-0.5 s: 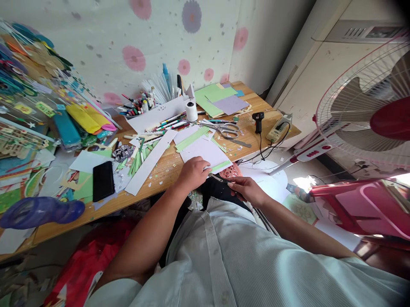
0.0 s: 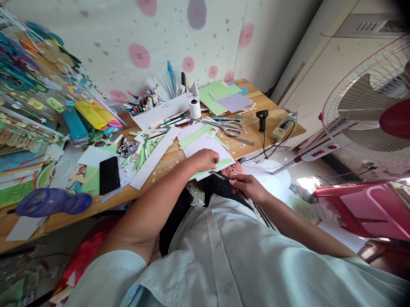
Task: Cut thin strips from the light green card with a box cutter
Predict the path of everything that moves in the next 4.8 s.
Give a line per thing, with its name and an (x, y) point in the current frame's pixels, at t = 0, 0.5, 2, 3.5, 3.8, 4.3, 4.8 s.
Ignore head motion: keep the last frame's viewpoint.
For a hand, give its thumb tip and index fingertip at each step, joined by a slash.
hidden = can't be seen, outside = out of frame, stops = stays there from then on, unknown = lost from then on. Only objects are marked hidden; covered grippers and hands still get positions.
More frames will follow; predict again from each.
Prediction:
black box cutter: (225, 178) (220, 181) (222, 184) (229, 167) (231, 166) (233, 167) (234, 167)
light green card strip: (215, 166) (214, 167) (202, 158) (201, 163) (201, 164) (203, 166) (205, 167)
left hand: (214, 168)/(217, 166) (214, 169)/(216, 167) (206, 157)/(204, 156) (207, 164)/(208, 152) (209, 163)/(207, 161) (212, 165)/(207, 172) (214, 166)/(207, 174)
right hand: (228, 181)/(225, 179) (224, 184)/(221, 181) (231, 187)/(225, 185) (238, 174)/(234, 162) (239, 174)/(236, 163) stops

